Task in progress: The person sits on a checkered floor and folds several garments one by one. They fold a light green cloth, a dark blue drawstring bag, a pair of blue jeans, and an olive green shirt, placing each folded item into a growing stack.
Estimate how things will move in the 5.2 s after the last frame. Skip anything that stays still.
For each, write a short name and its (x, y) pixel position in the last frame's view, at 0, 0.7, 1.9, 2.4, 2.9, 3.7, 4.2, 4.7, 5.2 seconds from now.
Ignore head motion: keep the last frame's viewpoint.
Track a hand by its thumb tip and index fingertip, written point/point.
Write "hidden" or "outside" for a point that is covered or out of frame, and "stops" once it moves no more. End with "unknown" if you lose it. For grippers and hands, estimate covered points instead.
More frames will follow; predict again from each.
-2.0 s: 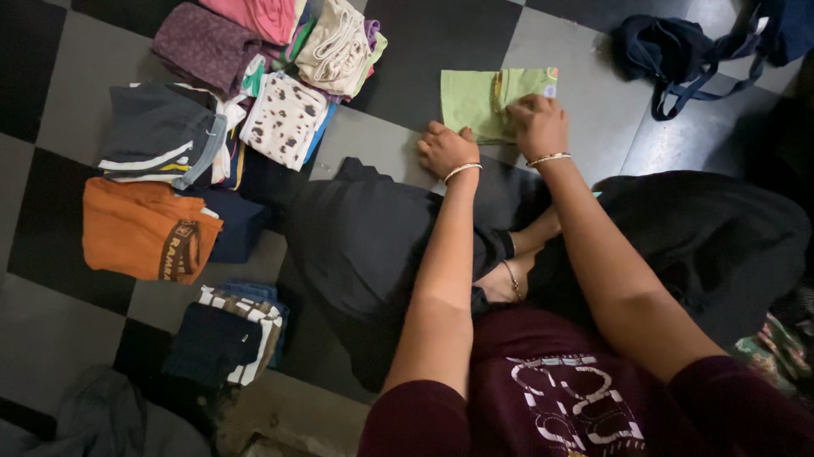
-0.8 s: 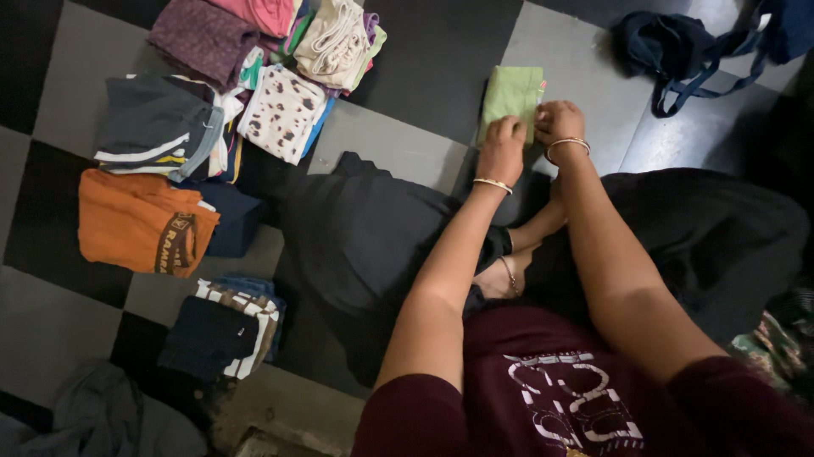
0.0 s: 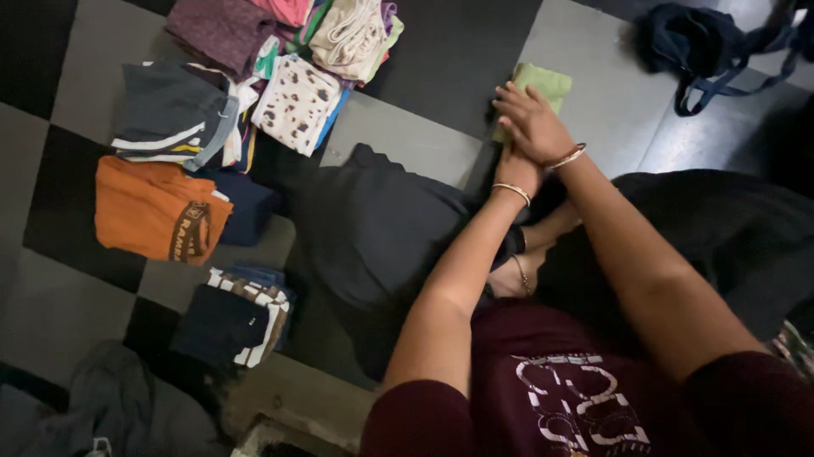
light green cloth: (537, 94) (522, 122) (375, 68) (254, 23) (199, 31) stops
dark blue strapped garment: (691, 44) (691, 44) (691, 44) (691, 44) (691, 44) (671, 43) (529, 115) (524, 175) (524, 185)
left hand: (541, 156)/(540, 128) (510, 170)/(508, 128) (368, 57)/(342, 52) (219, 21)/(224, 27) outside (479, 136)/(487, 103) (486, 122)/(477, 91) (489, 127)/(492, 116) (482, 123)/(483, 121)
right hand: (511, 122)/(506, 101) (552, 106)/(553, 65) (496, 115)/(496, 105) (504, 126)/(497, 99) (504, 126)/(496, 99) (624, 86)/(645, 49) (526, 138)/(529, 137) (549, 111)/(544, 107) (515, 141)/(513, 133)

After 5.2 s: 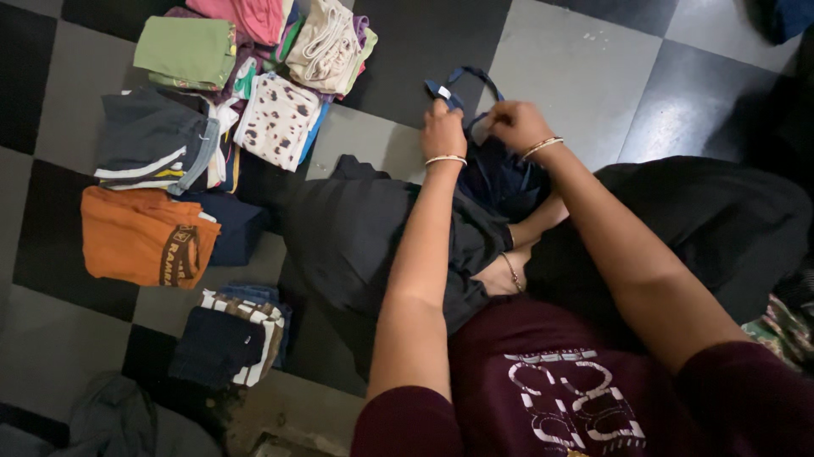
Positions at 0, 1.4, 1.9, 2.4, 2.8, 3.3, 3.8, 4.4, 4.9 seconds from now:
dark blue strapped garment: (499, 170) (467, 91) (493, 103) (508, 63) (493, 101) (471, 98) (490, 105) (478, 125) (470, 129)
left hand: (460, 117)/(461, 115) (455, 93)/(464, 69) (449, 74)/(440, 69) (382, 52)/(376, 67) (425, 63)/(421, 43) (447, 63)/(438, 74) (435, 76)/(441, 82) (438, 101)/(456, 77) (455, 87)/(458, 66)
right hand: (492, 131)/(490, 123) (480, 99)/(483, 61) (545, 43)/(546, 24) (685, 0)/outside (585, 45)/(587, 9) (468, 122)/(474, 82) (533, 63)/(527, 74) (498, 103)/(497, 102) (482, 115)/(481, 106)

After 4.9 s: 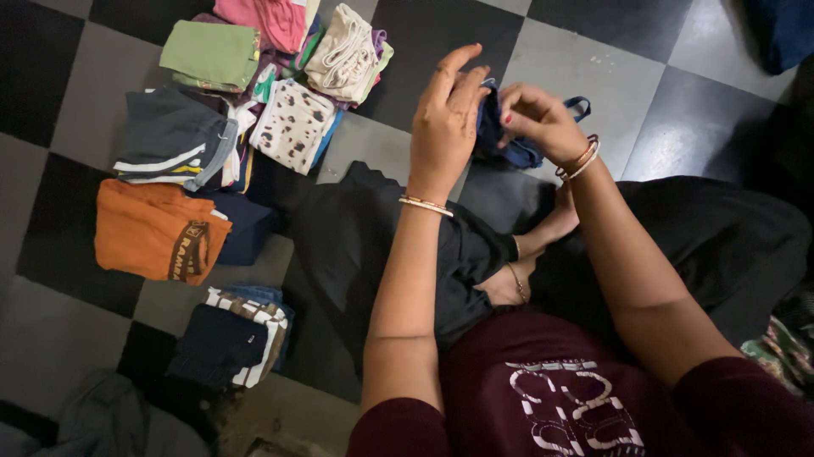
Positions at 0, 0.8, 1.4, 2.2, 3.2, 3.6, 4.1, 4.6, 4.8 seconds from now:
dark blue strapped garment: (501, 133) (529, 91) (556, 91) (489, 121) (526, 111) (459, 116) (482, 87) (498, 104) (510, 115)
left hand: (482, 92)/(487, 71) (434, 90)/(447, 79) (421, 72)/(417, 72) (460, 84)/(451, 93) (456, 85)/(452, 94) (427, 83)/(419, 81) (499, 104)/(505, 78) (518, 117)/(503, 112) (501, 117)/(481, 114)
right hand: (505, 121)/(503, 112) (647, 41)/(648, 42) (708, 48)/(692, 36) (505, 110)/(509, 92) (656, 48)/(659, 48) (626, 54)/(640, 28) (502, 113)/(505, 83) (561, 78)/(574, 49) (637, 42)/(653, 24)

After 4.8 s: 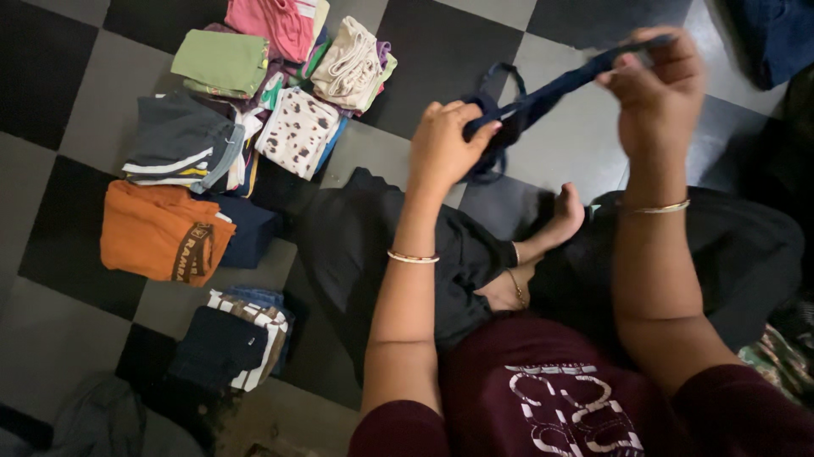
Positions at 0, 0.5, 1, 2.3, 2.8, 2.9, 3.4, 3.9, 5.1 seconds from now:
dark blue strapped garment: (506, 122) (523, 121) (516, 134) (507, 162) (503, 165) (500, 162) (524, 131) (511, 152) (547, 107)
left hand: (498, 123)/(478, 121) (427, 91)/(416, 114) (411, 84)/(445, 107) (486, 97)/(496, 90) (508, 106)/(455, 41) (501, 101)/(450, 45) (432, 81)/(439, 83) (554, 76)/(534, 9) outside
right hand: (627, 56)/(642, 39) (765, 45)/(790, 24) (780, 47)/(780, 47) (576, 89)/(534, 72) (522, 120)/(517, 86) (532, 105)/(529, 85) (650, 44)/(607, 49) (554, 99)/(545, 100) (632, 69)/(634, 45)

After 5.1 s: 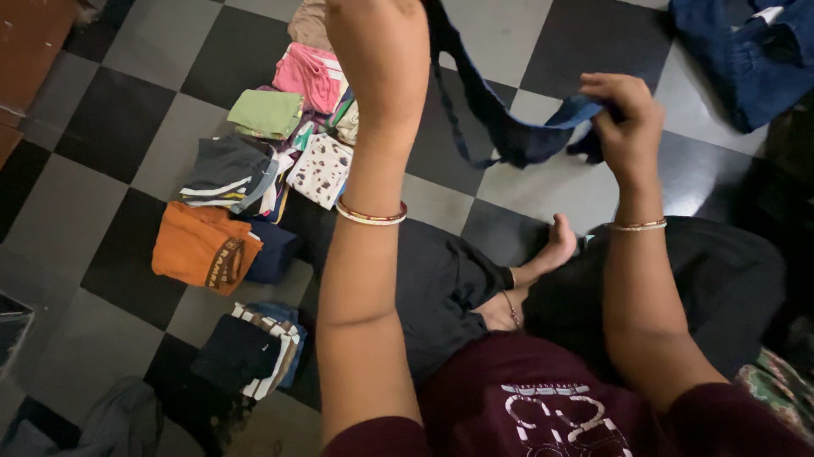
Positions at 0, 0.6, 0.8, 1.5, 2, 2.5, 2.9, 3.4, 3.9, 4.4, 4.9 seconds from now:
dark blue strapped garment: (524, 137) (538, 147) (521, 191) (557, 118) (555, 156) (560, 144) (544, 158) (539, 208) (531, 198) (518, 217) (516, 218)
left hand: outside (531, 87)/(528, 58) (560, 149)/(551, 100) (461, 58)/(463, 66) (549, 143)/(537, 125) (487, 135)/(478, 135) (521, 175)/(514, 173) (480, 172)/(477, 151) (489, 163)/(498, 151) (487, 152)/(490, 141) (491, 154)/(494, 140)
right hand: (598, 112)/(596, 93) (571, 110)/(561, 92) (564, 112)/(554, 97) (633, 92)/(619, 98) (566, 122)/(562, 120) (595, 147)/(592, 138) (629, 129)/(630, 118) (577, 118)/(585, 107) (538, 129)/(546, 111) (507, 152)/(507, 139) (508, 159)/(503, 147)

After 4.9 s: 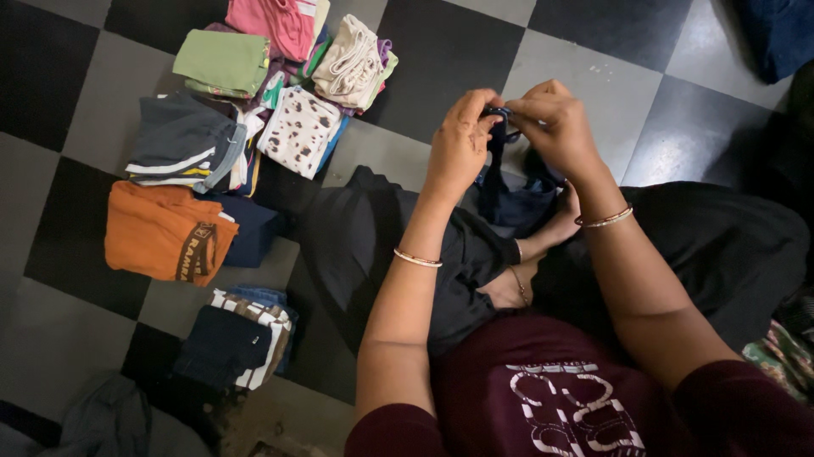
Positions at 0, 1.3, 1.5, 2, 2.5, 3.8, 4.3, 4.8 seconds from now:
dark blue strapped garment: (521, 190) (509, 100) (514, 98) (513, 99) (501, 118) (540, 96) (525, 80) (533, 90)
left hand: (495, 116)/(498, 100) (374, 85)/(379, 72) (378, 78)/(379, 67) (371, 82)/(363, 74) (367, 94)/(371, 85) (439, 100)/(430, 98) (410, 103)/(401, 103) (408, 109)/(402, 112)
right hand: (513, 121)/(508, 106) (614, 88)/(615, 78) (631, 68)/(633, 57) (624, 92)/(599, 83) (581, 129)/(592, 118) (609, 51)/(619, 34) (516, 116)/(539, 74) (553, 167)/(556, 152)

